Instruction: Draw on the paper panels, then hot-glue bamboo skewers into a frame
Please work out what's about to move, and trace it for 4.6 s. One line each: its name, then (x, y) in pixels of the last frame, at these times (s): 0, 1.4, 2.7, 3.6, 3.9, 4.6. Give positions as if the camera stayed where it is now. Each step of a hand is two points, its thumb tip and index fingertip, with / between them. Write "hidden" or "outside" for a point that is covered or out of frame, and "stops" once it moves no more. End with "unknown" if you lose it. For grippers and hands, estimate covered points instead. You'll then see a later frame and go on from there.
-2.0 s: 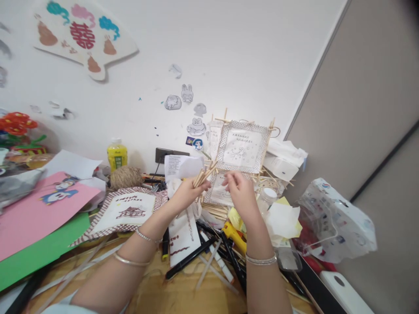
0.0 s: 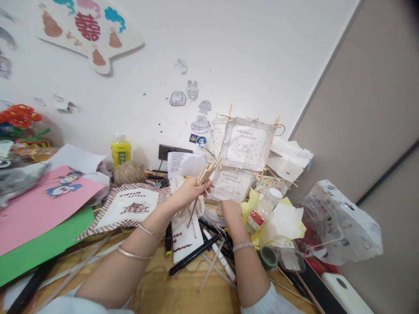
bundle of bamboo skewers: (202, 179) (203, 178) (185, 179) (158, 235) (162, 232) (182, 231)
single bamboo skewer: hidden (209, 203) (182, 167) hidden hidden hidden
left hand: (215, 183)/(213, 188) (216, 182)/(212, 189) (196, 154)/(202, 164) (174, 234)/(174, 228) (180, 245)/(181, 226) (159, 235)/(161, 227)
right hand: (223, 208)/(224, 207) (213, 202)/(211, 202) (213, 192)/(208, 195) (153, 254)/(158, 224) (149, 258)/(152, 232) (182, 225)/(186, 214)

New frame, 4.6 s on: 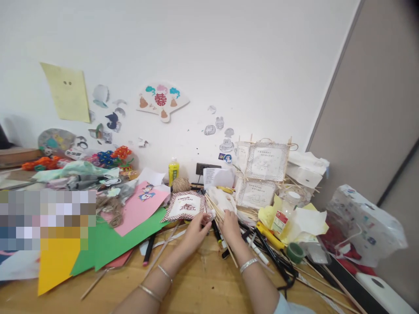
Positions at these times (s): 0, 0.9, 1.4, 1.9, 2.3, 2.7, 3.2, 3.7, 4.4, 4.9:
bundle of bamboo skewers: (223, 225) (225, 232) (222, 221) (222, 219) (222, 218) (229, 215) (237, 211) (229, 212) (238, 199) (238, 203)
plaid-bordered paper panel with pavilion drawing: (187, 207) (187, 207) (189, 206) (175, 188) (153, 213) (148, 217) stops
small crumpled white tissue: hidden hidden hidden (205, 218) (205, 218) (206, 218) hidden hidden hidden (227, 221)
left hand: (210, 222)/(210, 218) (223, 248)/(229, 250) (185, 218)/(191, 206) (167, 184)/(169, 180) (147, 226)/(154, 216) (202, 227)/(201, 219) (219, 240)/(221, 222) (220, 222)/(218, 208) (217, 207)/(218, 201) unknown
right hand: (222, 220)/(224, 213) (221, 231)/(223, 225) (223, 229)/(220, 224) unknown

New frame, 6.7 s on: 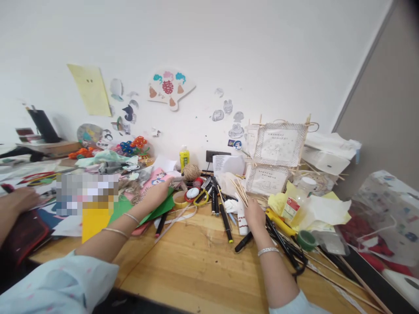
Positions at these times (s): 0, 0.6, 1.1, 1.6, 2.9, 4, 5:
bundle of bamboo skewers: (244, 195) (244, 194) (246, 190) (220, 191) (299, 224) (300, 198) (303, 184)
yellow hot glue gun: (280, 223) (280, 223) (280, 223) (280, 223) (280, 223) (254, 202) (243, 203)
plaid-bordered paper panel with pavilion drawing: (164, 186) (164, 183) (161, 194) stops
white paper panel with red drawing: (242, 221) (242, 221) (242, 221) (228, 199) (218, 224) stops
left hand: (167, 187)/(171, 181) (167, 189)/(175, 182) (206, 186)/(206, 186) unknown
right hand: (251, 204)/(246, 200) (250, 203)/(246, 202) (253, 201)/(250, 201) (234, 204)/(229, 201) (300, 238)/(295, 234) (297, 207)/(303, 205) (297, 195)/(302, 192)

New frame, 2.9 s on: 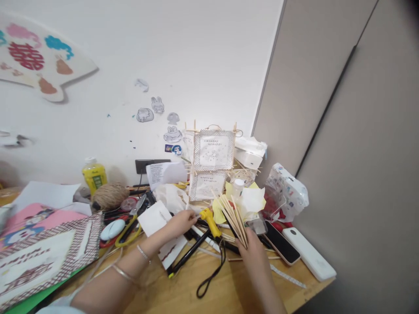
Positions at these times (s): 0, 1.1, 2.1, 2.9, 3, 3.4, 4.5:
bundle of bamboo skewers: (237, 225) (236, 200) (236, 188) (210, 192) (210, 191) (207, 190) (203, 196)
yellow hot glue gun: (209, 221) (198, 217) (186, 222) (185, 227) (185, 227) (185, 228) (189, 232)
left hand: (194, 220)/(194, 225) (201, 215)/(196, 214) (188, 215)/(179, 223) (185, 219)/(180, 227) (185, 220)/(180, 229) (184, 221)/(180, 229) (197, 219)/(191, 222)
right hand: (239, 238)/(235, 236) (234, 209)/(239, 206) (233, 199)/(237, 194) (211, 204)/(210, 203) (212, 204)/(211, 202) (212, 204)/(210, 202) (207, 215)/(204, 207)

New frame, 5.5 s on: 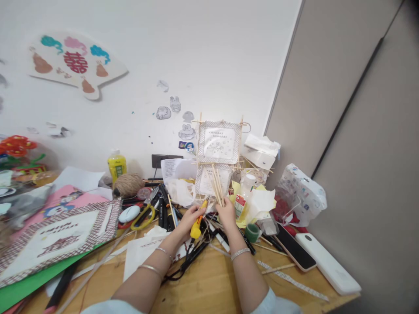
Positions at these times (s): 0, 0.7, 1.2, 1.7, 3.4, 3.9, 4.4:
bundle of bamboo skewers: (218, 189) (215, 195) (214, 199) (215, 196) (213, 200) (205, 202) (173, 202)
yellow hot glue gun: (198, 220) (199, 223) (197, 220) (196, 217) hidden outside (64, 179)
left hand: (207, 208)/(203, 212) (208, 210)/(204, 213) (206, 208)/(202, 212) (199, 203)/(195, 208) unknown
right hand: (216, 205)/(216, 202) (210, 206)/(212, 207) (209, 204)/(209, 206) (212, 206)/(211, 206) (216, 213)/(214, 216) (212, 215)/(207, 210) (160, 218)/(168, 219)

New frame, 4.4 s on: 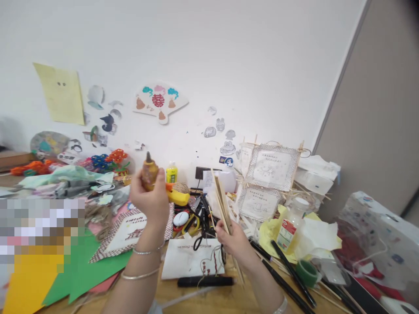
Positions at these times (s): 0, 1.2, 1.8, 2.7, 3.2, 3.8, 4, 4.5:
bundle of bamboo skewers: (225, 214) (229, 236) (229, 236) (229, 236) (229, 236) (223, 235) (224, 235) (217, 206)
yellow hot glue gun: (160, 183) (221, 206) (236, 209) (256, 212) (250, 220) (250, 221) (251, 220) (261, 215)
left hand: (158, 168)/(147, 172) (230, 196)/(228, 186) (226, 208)/(221, 202) (211, 219)/(216, 216) (213, 238)/(217, 219) (207, 221)/(213, 219) (208, 220)/(212, 221) (204, 202)/(207, 200)
right hand: (215, 227)/(219, 229) (222, 208)/(210, 207) unknown

